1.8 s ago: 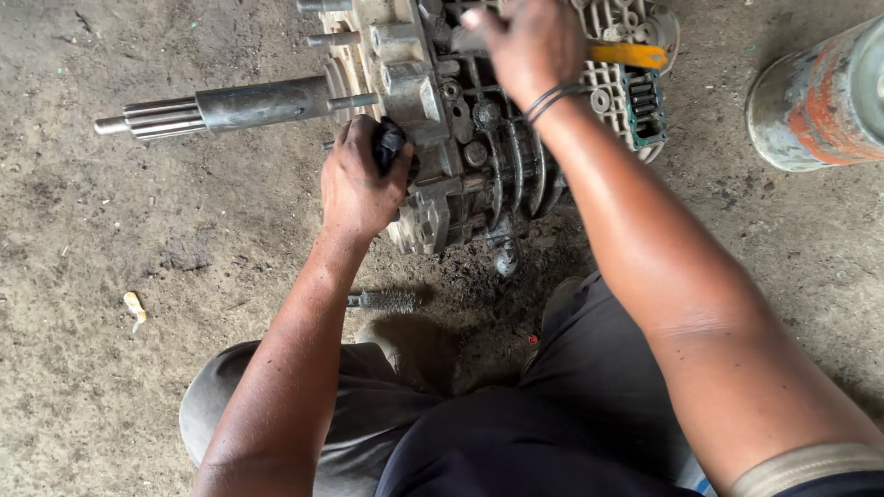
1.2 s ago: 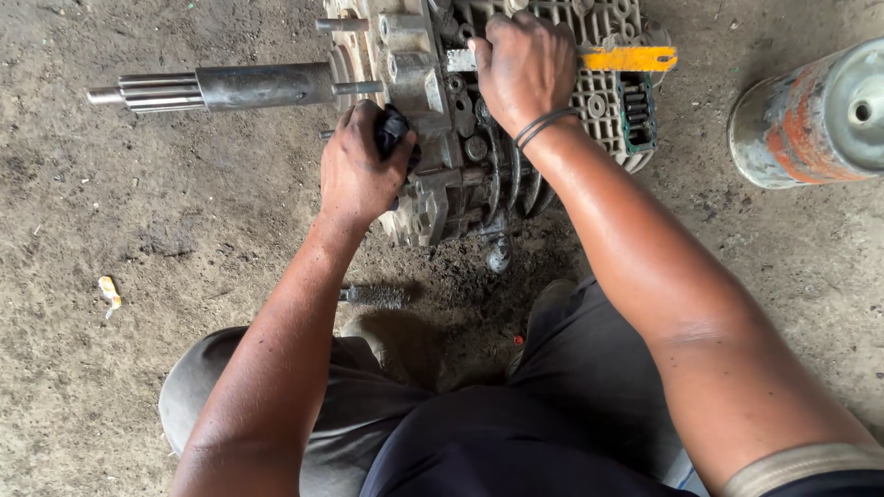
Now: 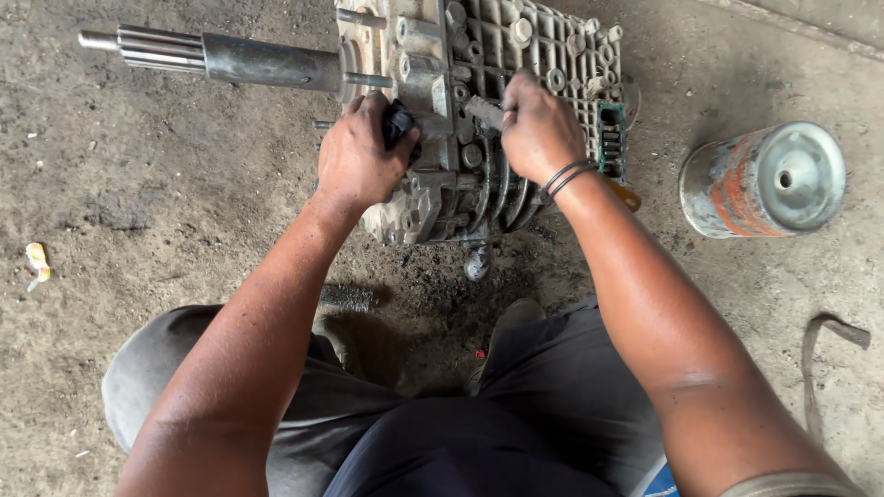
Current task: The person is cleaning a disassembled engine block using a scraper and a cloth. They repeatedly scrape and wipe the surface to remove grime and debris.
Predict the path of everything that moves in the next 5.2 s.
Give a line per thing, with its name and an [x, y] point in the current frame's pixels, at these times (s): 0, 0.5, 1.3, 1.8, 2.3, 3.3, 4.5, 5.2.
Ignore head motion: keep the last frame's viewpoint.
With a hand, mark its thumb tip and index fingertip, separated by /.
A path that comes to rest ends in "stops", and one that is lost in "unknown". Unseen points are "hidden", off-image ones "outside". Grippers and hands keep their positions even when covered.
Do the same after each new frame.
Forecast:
yellow hacksaw-blade scraper: [550, 153] [478, 153] [536, 283] [545, 275] [546, 275] [553, 259] [567, 253] [560, 244]
right hand: [506, 110]/[511, 111] [478, 173]/[468, 135] [478, 158]/[466, 136] [478, 141]/[474, 115] [481, 141]/[476, 117] [476, 136]/[474, 125] [487, 139]/[485, 114] [486, 120]/[486, 96]

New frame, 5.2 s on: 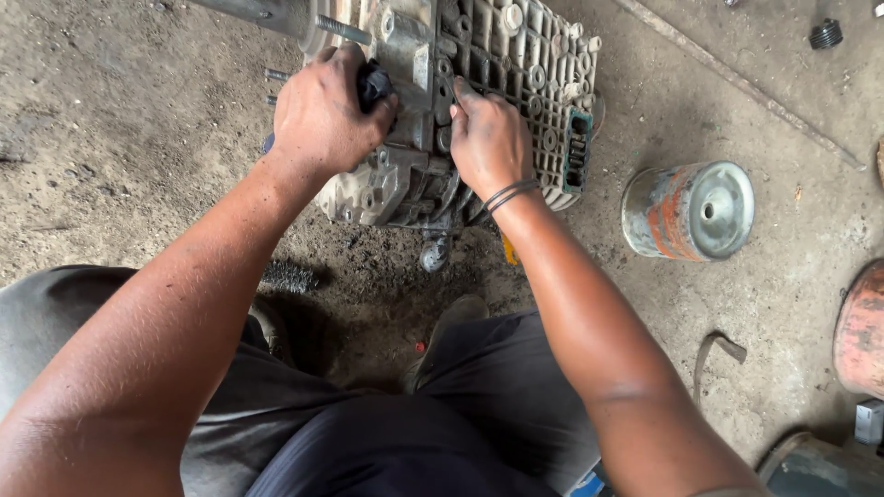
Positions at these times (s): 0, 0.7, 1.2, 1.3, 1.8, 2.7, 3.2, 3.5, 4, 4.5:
yellow hacksaw-blade scraper: [508, 248] [496, 249] [522, 263] [510, 233] [453, 83] [526, 125] [542, 109] [537, 111] [530, 89] [525, 86]
dark blue cloth: [373, 86] [372, 93] [374, 97] [374, 98] [369, 95] [358, 101] [358, 101] [354, 103] [351, 104] [360, 106]
ribbed metal engine block with shaft: [453, 94] [452, 101] [456, 106] [454, 109] [452, 108] [451, 107] [462, 107] [459, 111] [465, 116] [472, 114]
left hand: [386, 100]/[358, 80] [387, 109]/[359, 85] [384, 112]/[359, 89] [380, 111]/[357, 93] [377, 108]/[355, 86] [378, 112]/[351, 90] [376, 112]/[351, 92] [371, 113]/[348, 92] [370, 115]/[349, 100] [379, 114]/[359, 103]
right hand: [459, 109]/[462, 85] [455, 112]/[461, 88] [472, 117]/[469, 92] [469, 111]/[468, 101] [470, 102]/[468, 99] [464, 95]/[476, 83] [462, 72]/[472, 74] [453, 65]/[467, 73] [444, 54]/[462, 71] [434, 52]/[461, 78]

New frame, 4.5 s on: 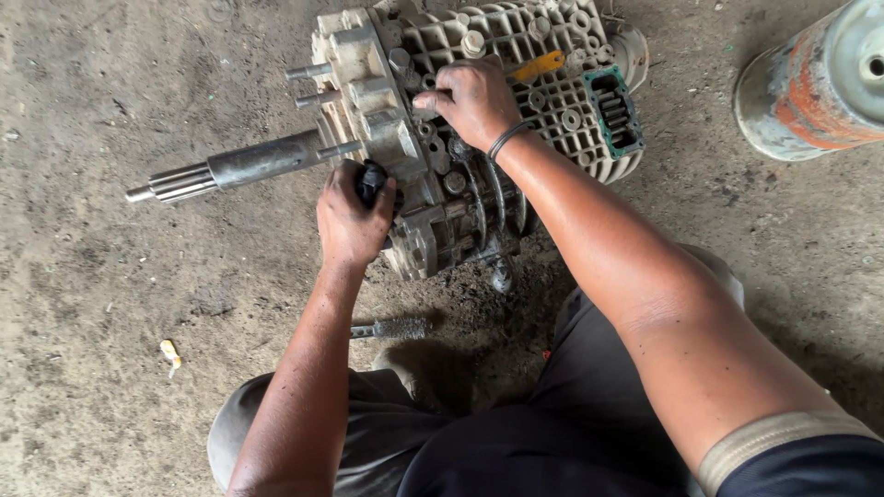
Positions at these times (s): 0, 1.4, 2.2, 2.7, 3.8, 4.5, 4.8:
yellow hacksaw-blade scraper: [512, 77] [434, 122] [443, 148] [427, 166] [491, 262] [432, 181] [492, 250]
dark blue cloth: [370, 184] [319, 168] [361, 173] [363, 177] [365, 174] [365, 165] [367, 162]
ribbed metal engine block with shaft: [463, 138] [420, 144] [427, 133] [427, 130] [428, 133] [409, 131] [412, 127]
left hand: [385, 182]/[371, 181] [324, 172]/[309, 167] [368, 175]/[348, 171] [372, 178]/[356, 176] [369, 174]/[356, 177] [373, 165]/[357, 169] [376, 164]/[359, 166]
right hand: [418, 103]/[452, 107] [446, 127]/[465, 115] [465, 176]/[453, 113] [438, 182]/[419, 145] [433, 170]/[434, 141] [415, 154]/[408, 123] [434, 161]/[435, 130]

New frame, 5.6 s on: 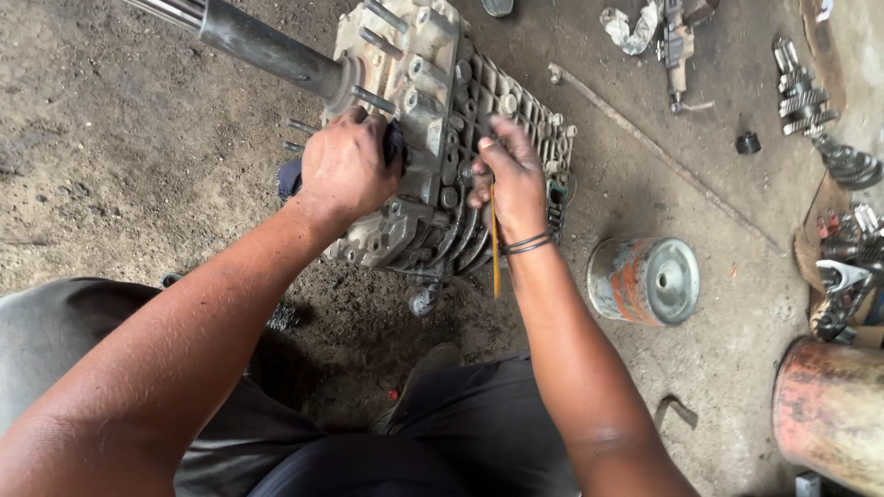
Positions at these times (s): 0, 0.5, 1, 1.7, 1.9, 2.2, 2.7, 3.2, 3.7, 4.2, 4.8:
yellow hacksaw-blade scraper: [495, 228] [467, 232] [445, 238] [441, 241] [455, 241] [460, 249] [468, 233] [457, 229] [448, 235] [457, 225] [459, 255]
right hand: [486, 143]/[489, 120] [458, 165]/[465, 134] [433, 154]/[442, 136] [434, 161]/[445, 149] [440, 160]/[445, 149] [439, 164]/[446, 150] [452, 163]/[452, 151] [450, 156]/[453, 145] [446, 158]/[448, 154] [458, 150]/[457, 150] [439, 170]/[445, 161]

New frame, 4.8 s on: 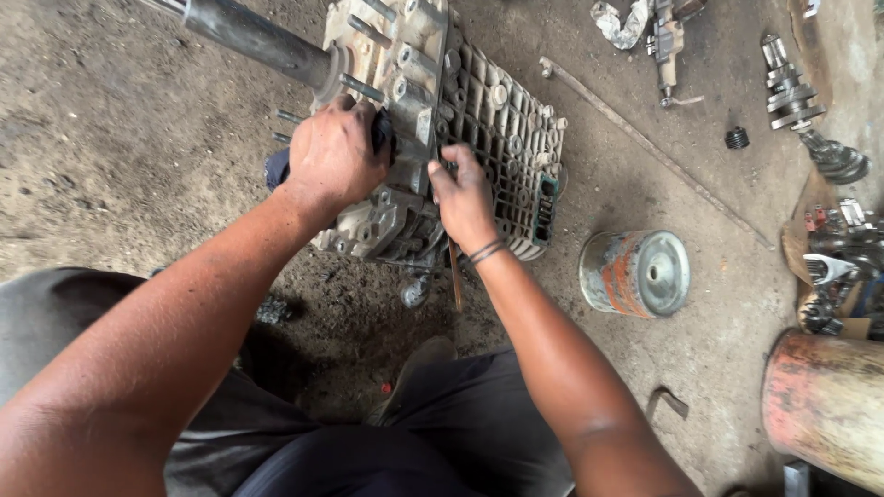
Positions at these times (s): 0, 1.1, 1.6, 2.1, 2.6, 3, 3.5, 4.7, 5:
yellow hacksaw-blade scraper: [452, 248] [465, 240] [450, 152] [452, 128] [442, 135] [445, 137] [488, 136] [454, 135] [454, 132]
dark blue cloth: [381, 131] [382, 136] [381, 136] [375, 133] [371, 132] stops
ribbed metal engine block with shaft: [442, 135] [447, 140] [449, 143] [450, 143] [454, 146] [452, 149] [453, 154] stops
right hand: [430, 164]/[436, 155] [446, 170]/[441, 173] [445, 153]/[447, 145] [472, 154]/[466, 150] [464, 158]/[458, 147] [466, 158]/[461, 159] [497, 164]/[501, 117] [474, 168]/[461, 142] [479, 167]/[464, 142]

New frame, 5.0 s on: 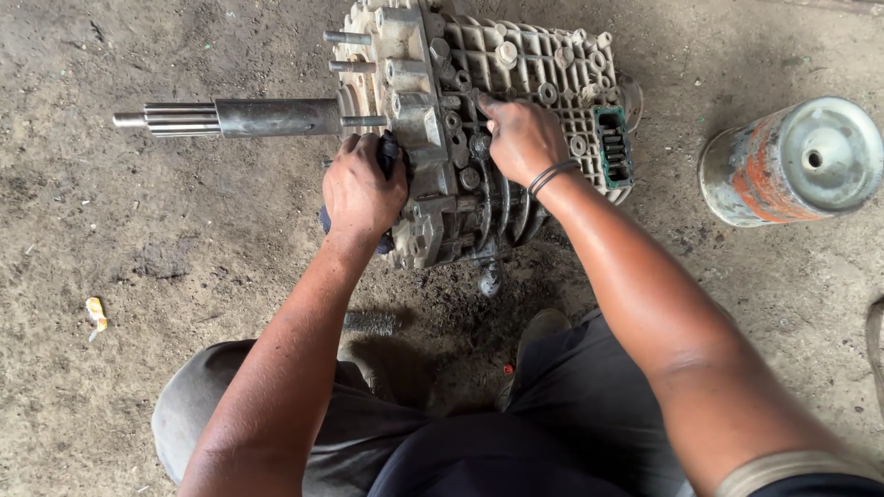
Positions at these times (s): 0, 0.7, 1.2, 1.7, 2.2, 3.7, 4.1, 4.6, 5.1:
yellow hacksaw-blade scraper: [477, 104] [502, 55] [466, 89] [471, 95] [491, 93] outside outside [558, 96] hidden
ribbed metal engine block with shaft: [472, 135] [472, 134] [473, 136] [474, 137] [474, 137] [467, 130] [463, 127] [451, 126] [445, 129]
left hand: [392, 156]/[380, 156] [391, 154]/[380, 161] [392, 153]/[379, 159] [391, 152]/[380, 159] [392, 154]/[380, 161] [400, 148]/[388, 149] stops
right hand: [514, 127]/[493, 107] [511, 69]/[506, 45] [500, 117]/[479, 99] [500, 112]/[481, 94] [512, 99]/[500, 87] [498, 58]/[504, 63] [496, 58]/[488, 70] [481, 95]/[485, 85] [491, 117]/[491, 123]

